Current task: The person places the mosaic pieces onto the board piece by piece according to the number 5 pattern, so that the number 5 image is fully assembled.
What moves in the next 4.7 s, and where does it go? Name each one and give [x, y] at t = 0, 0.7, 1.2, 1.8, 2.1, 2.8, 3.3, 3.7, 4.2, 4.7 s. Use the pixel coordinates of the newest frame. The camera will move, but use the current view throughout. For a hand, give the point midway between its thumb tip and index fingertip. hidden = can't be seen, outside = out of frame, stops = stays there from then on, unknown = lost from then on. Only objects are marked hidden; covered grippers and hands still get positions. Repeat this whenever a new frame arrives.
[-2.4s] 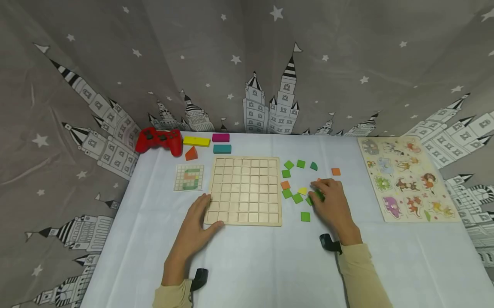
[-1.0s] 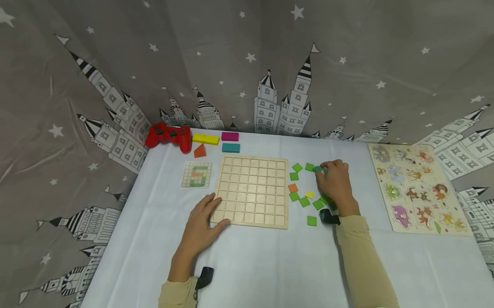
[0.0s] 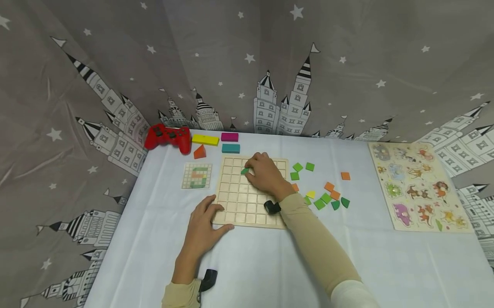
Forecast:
orange square tile: [345, 175] [345, 175] [344, 176] [344, 177] [343, 178] [260, 178] [244, 180] stops
right hand: [236, 170] [250, 165] [315, 169] [337, 178] [336, 179] [253, 178] [237, 179] [237, 179] [242, 179] [316, 183]

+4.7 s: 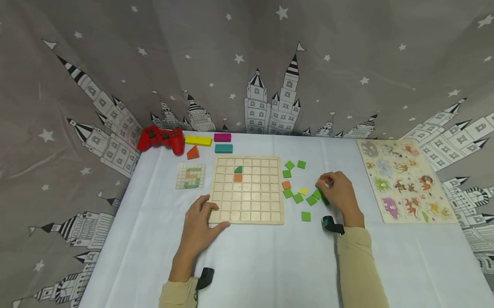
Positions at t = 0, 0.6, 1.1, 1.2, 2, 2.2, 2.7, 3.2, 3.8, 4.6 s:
orange square tile: [319, 181] [316, 179] [280, 181] [263, 183] [237, 185] stops
right hand: [308, 180] [308, 180] [271, 181] [253, 183] [228, 186] [227, 186] [229, 186] [276, 183] [321, 192] [319, 187]

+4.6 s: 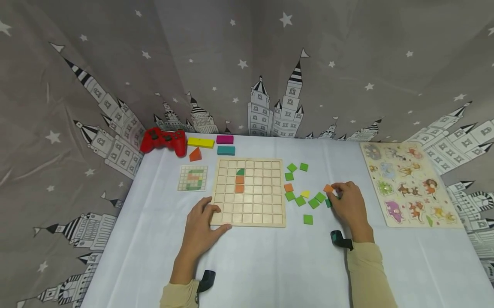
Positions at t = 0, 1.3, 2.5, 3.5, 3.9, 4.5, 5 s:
orange square tile: [328, 188] [248, 187] stops
orange square tile: [289, 187] [289, 187] [289, 187] [293, 187] [273, 188] [259, 190] [258, 190]
right hand: [321, 190] [240, 188] [283, 186] [284, 187] [266, 187] [251, 189] [250, 189]

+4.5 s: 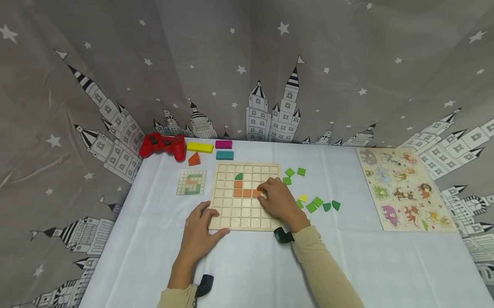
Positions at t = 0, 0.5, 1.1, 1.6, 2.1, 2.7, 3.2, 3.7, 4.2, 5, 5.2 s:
green square tile: [301, 171] [301, 171] [301, 171] [301, 171] [301, 171] [302, 173] [278, 171] [249, 176] stops
right hand: [249, 193] [248, 193] [250, 191] [294, 175] [298, 175] [295, 174] [270, 171] [242, 176] [241, 175] [242, 175] [253, 171]

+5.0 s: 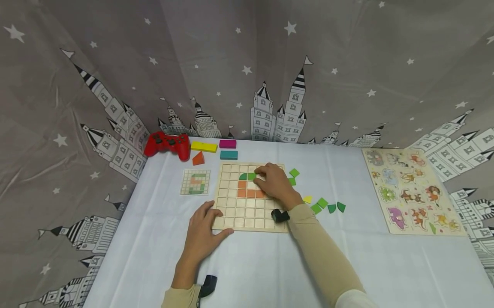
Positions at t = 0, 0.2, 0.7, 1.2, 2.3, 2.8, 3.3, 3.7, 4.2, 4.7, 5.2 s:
green square tile: [294, 173] [294, 173] [294, 173] [295, 174] [275, 174] [261, 177] stops
right hand: [246, 175] [257, 171] [287, 172] [288, 173] [267, 173] [253, 176] [254, 176] [253, 177] [254, 176] [283, 171] [284, 181]

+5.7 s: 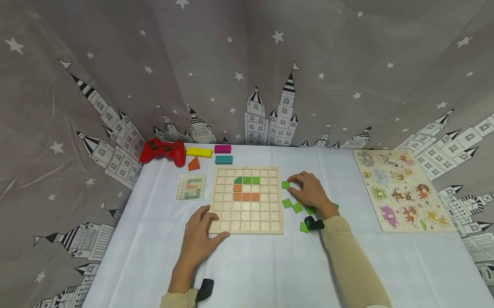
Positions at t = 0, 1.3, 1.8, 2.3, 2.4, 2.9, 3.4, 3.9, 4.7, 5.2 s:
green square tile: [286, 185] [265, 180] stops
yellow quarter-circle tile: [302, 200] [302, 200] [302, 200] [302, 200] [302, 200] [304, 197] [303, 196] [274, 195] [265, 196] [264, 196]
right hand: [279, 185] [257, 179] [259, 178] [295, 195] [294, 198] [295, 197] [293, 196] [267, 194] [254, 197] [255, 196]

